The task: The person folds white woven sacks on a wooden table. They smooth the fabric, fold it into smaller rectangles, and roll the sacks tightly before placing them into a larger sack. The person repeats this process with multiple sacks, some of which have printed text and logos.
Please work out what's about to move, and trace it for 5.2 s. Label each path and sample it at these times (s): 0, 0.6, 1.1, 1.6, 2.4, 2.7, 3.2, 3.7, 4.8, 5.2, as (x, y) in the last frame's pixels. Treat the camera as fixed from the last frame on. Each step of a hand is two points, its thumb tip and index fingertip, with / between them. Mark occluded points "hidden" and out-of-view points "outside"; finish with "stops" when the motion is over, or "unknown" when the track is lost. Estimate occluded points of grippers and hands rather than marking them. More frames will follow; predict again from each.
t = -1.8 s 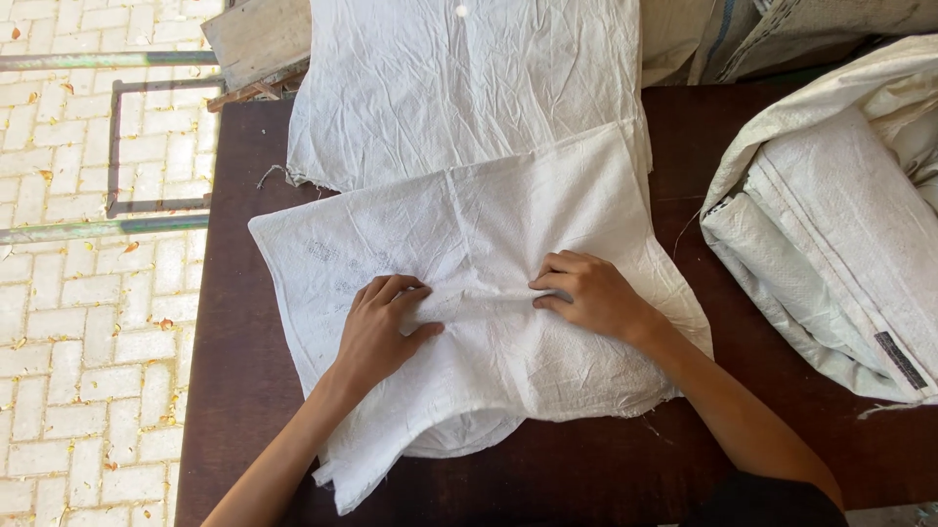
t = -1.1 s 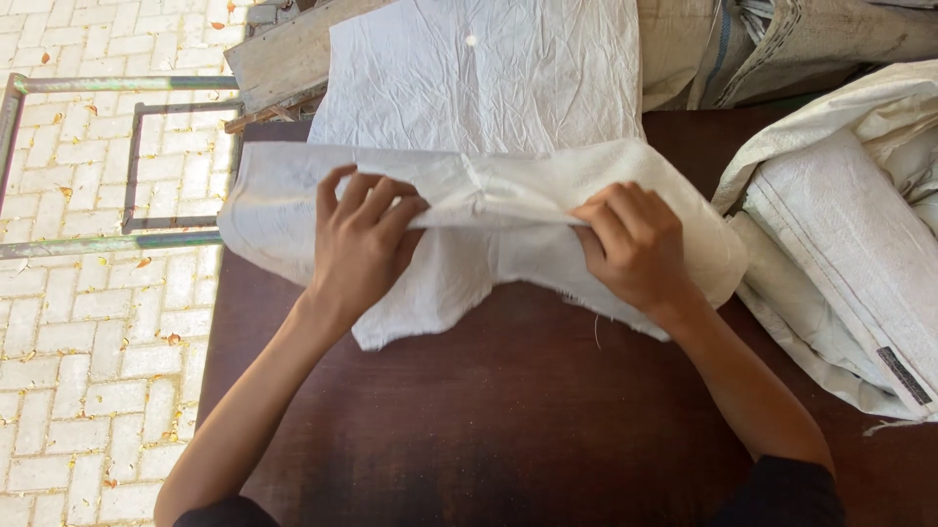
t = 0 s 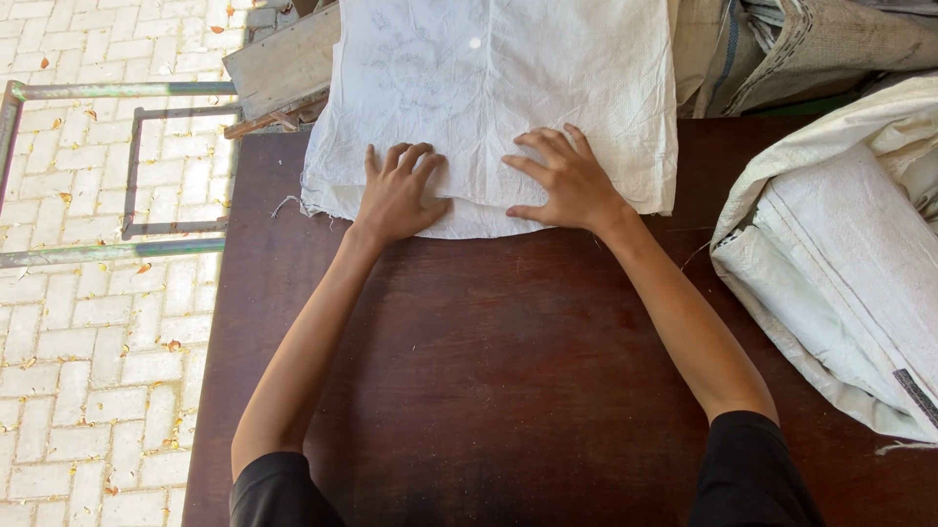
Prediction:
white woven sack with faint gear mark: (491, 91) (491, 93) (502, 111) (506, 121) (513, 144) stops
white sack with dark gear logo: (771, 285) (771, 285) (771, 285) (771, 285) (771, 285) (795, 302) (703, 290) (510, 321) (651, 321) (621, 307)
white sack with black text and stripe: (862, 271) (862, 271) (862, 271) (862, 271) (927, 281) (934, 300) (810, 284) (612, 344) (887, 295) (896, 297)
left hand: (451, 208)/(438, 159) (432, 187)/(439, 159) (444, 201)/(447, 187) (457, 247)/(435, 193) (741, 302)/(774, 270) (779, 296)/(798, 256) (747, 358)/(756, 257) (544, 326)/(526, 233) (689, 317)/(672, 249) (651, 296)/(634, 248)
right hand: (508, 206)/(510, 155) (524, 196)/(498, 155) (543, 185)/(525, 181) (525, 247)/(520, 200) (839, 310)/outside (900, 322)/outside (800, 354)/(900, 308) (644, 349)/(640, 299) (894, 321)/(906, 239) (824, 355)/(907, 237)

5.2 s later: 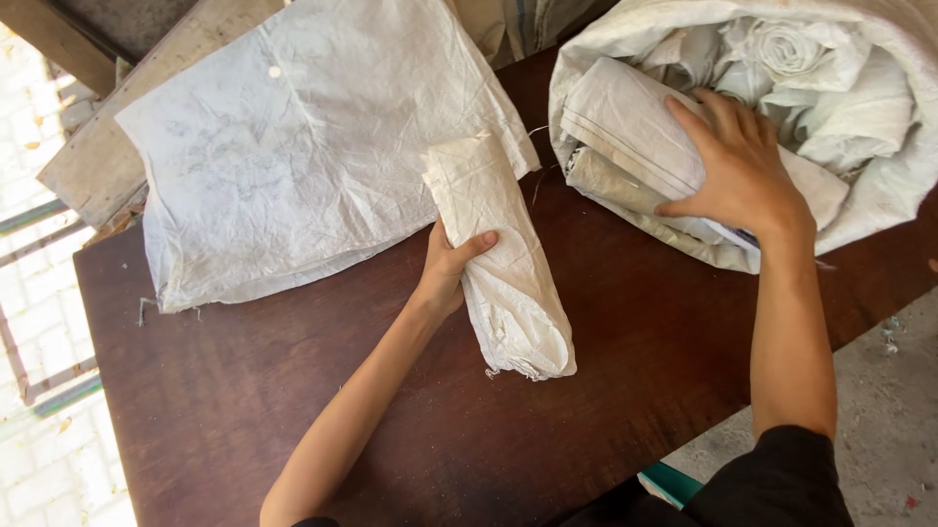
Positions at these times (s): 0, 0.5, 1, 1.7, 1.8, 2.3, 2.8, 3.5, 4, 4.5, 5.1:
white sack with dark gear logo: (501, 256) (452, 271) (420, 329) (420, 347) (420, 349) (422, 365) (425, 373) (438, 383) (436, 386) (447, 383) (413, 381)
white sack with black text and stripe: (696, 154) (660, 183) stops
left hand: (495, 239)/(478, 202) (392, 248)/(377, 230) (361, 307)/(294, 267) (333, 350)/(343, 309) (340, 345)/(329, 321) (329, 359)/(310, 286) (328, 378)/(332, 292) (308, 367)/(308, 319) (285, 397)/(300, 352) (263, 405)/(283, 359) (262, 309)/(252, 303)
right hand: (657, 226)/(668, 103) (459, 309)/(454, 216) (473, 305)/(440, 239) (484, 307)/(443, 221) (487, 304)/(445, 218) (479, 260)/(456, 206) (477, 276)/(445, 232) (503, 260)/(490, 258) (486, 257)/(481, 244) (520, 260)/(505, 248) (500, 294)/(483, 277)

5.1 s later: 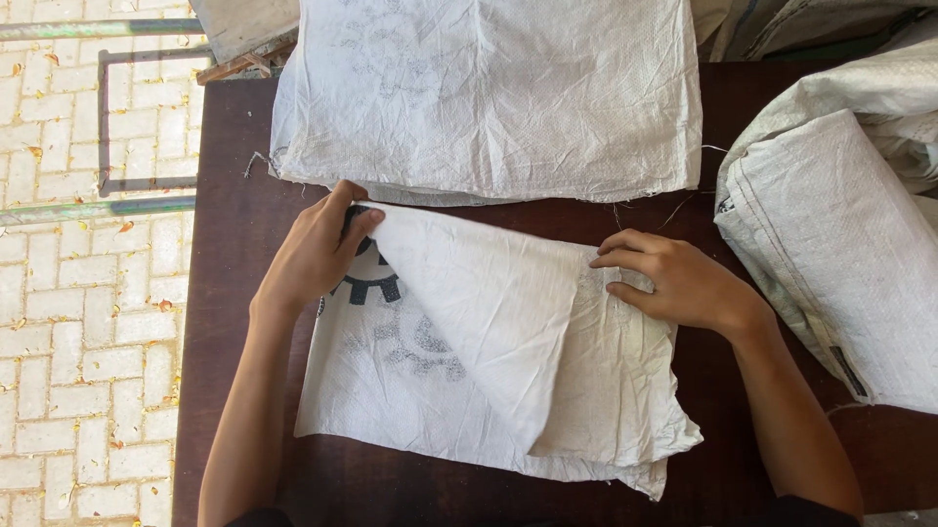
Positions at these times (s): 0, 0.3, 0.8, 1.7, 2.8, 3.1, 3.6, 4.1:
white sack with dark gear logo: (491, 344) (493, 321) (499, 285) (482, 92) (483, 83) stops
left hand: (379, 216)/(368, 206) (375, 172)/(357, 179) (390, 189)/(342, 146) unknown
right hand: (608, 293)/(593, 268) (693, 332)/(585, 301) (628, 291)/(612, 270) (665, 54)/(675, 10) (526, 282)/(522, 241) (529, 284)/(524, 246) (526, 292)/(517, 244) (524, 288)/(517, 243)

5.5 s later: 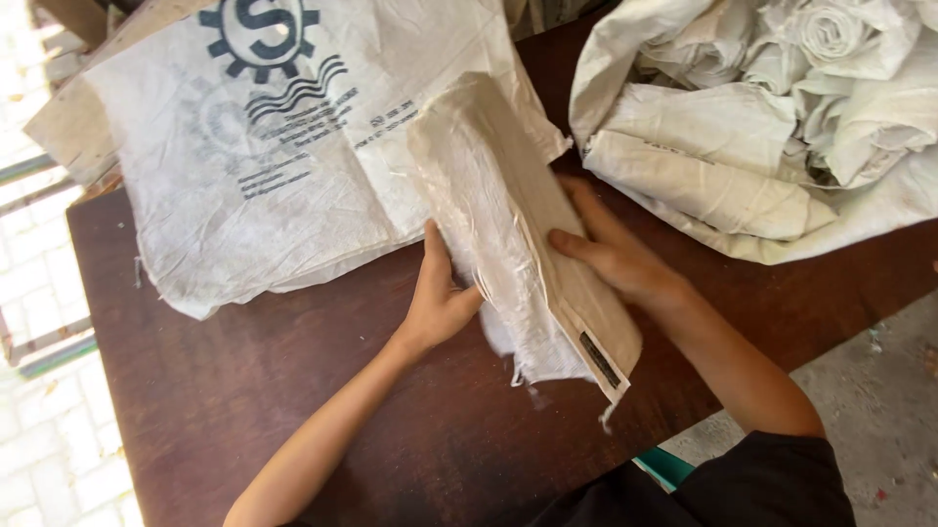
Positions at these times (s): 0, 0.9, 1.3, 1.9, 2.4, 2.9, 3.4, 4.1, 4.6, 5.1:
white sack with black text and stripe: (525, 242) (447, 312) (440, 336) (448, 359) (448, 357) (436, 364) (444, 350) (446, 350) (441, 337) (426, 346)
left hand: (496, 278)/(449, 209) (474, 333)/(439, 306) (456, 344)/(432, 299) (417, 369)/(395, 374) (350, 381)/(341, 382) (241, 375)/(256, 368) (264, 346)/(274, 323) (266, 367)/(296, 344) (277, 340)/(294, 323) (355, 364)/(262, 273)
right hand: (546, 242)/(548, 182) (496, 288)/(471, 255) (498, 290)/(476, 258) (524, 298)/(495, 268) (560, 294)/(529, 246) (563, 290)/(534, 248) (587, 275)/(559, 228) (609, 235)/(564, 184) (438, 409)/(399, 359) (422, 415)/(371, 391)

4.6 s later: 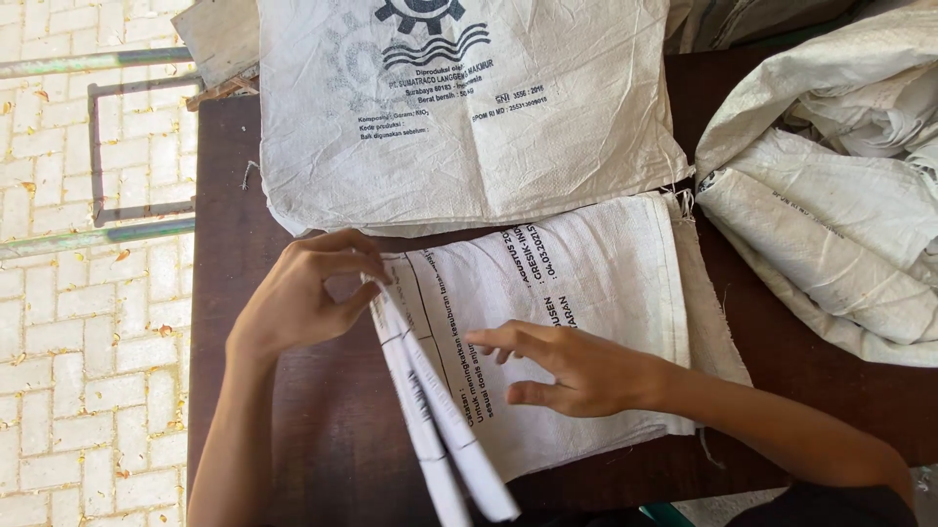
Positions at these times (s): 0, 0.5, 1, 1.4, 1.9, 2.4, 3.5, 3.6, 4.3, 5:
white sack with black text and stripe: (542, 337) (543, 342) (521, 343) (498, 332) (494, 356) (502, 356) (456, 119) (452, 116) (459, 116) (470, 93)
left hand: (369, 291)/(388, 279) (439, 337)/(381, 224) (350, 297)/(379, 240) (357, 266)/(387, 225) (365, 311)/(355, 246) (478, 400)/(430, 372) (349, 111)/(327, 80) (448, 243)/(422, 156) (422, 249)/(453, 218) (434, 236)/(445, 183)
right hand: (509, 405)/(475, 343) (498, 407)/(451, 367) (572, 286)/(557, 239) (586, 215)/(571, 190) (527, 345)/(529, 303) (544, 345)/(527, 323) (584, 50)/outside (571, 84)/(589, 24) (660, 18)/outside (629, 58)/(664, 33)

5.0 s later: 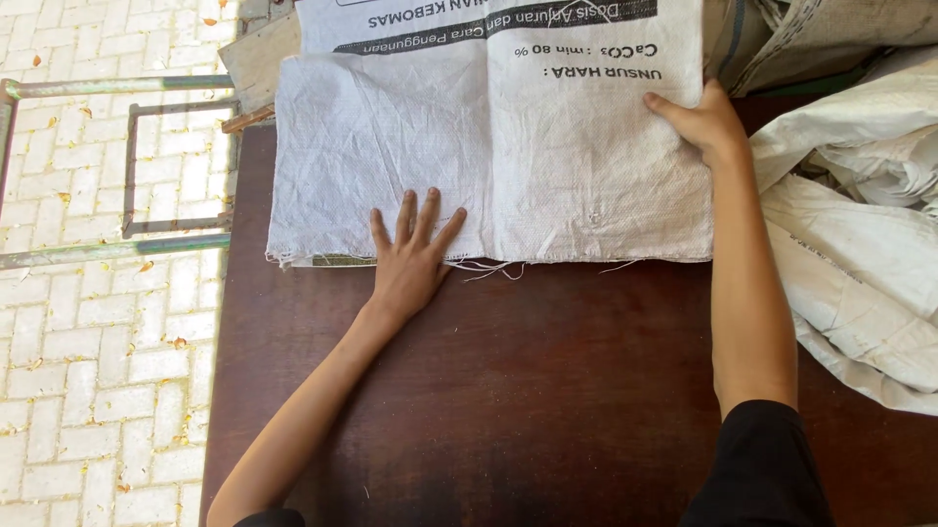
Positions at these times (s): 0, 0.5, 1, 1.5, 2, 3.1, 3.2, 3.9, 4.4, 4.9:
white sack with black text and stripe: (491, 124) (497, 115) (510, 106) (506, 115) stops
cream rolled sack with small print: (843, 300) (843, 300) (843, 300) (843, 300) (843, 300) (843, 300) (843, 300) (917, 304) (897, 282) (638, 265)
left hand: (448, 261)/(462, 211) (452, 272)/(466, 216) (486, 268)/(478, 210) (500, 302)/(502, 271) (505, 322)/(493, 315) (539, 323)/(534, 315) (576, 329)/(579, 318) (741, 323)/(769, 294) (757, 261)/(783, 255) (595, 227)/(646, 155)
right hand: (647, 99)/(682, 76) (642, 117)/(661, 81) (655, 110)/(736, 38) (540, 320)/(544, 299) (542, 322)/(544, 305) (582, 290)/(583, 283) (641, 274)/(645, 269) (836, 296)/(897, 267) (866, 334)/outside (606, 318)/(600, 301)

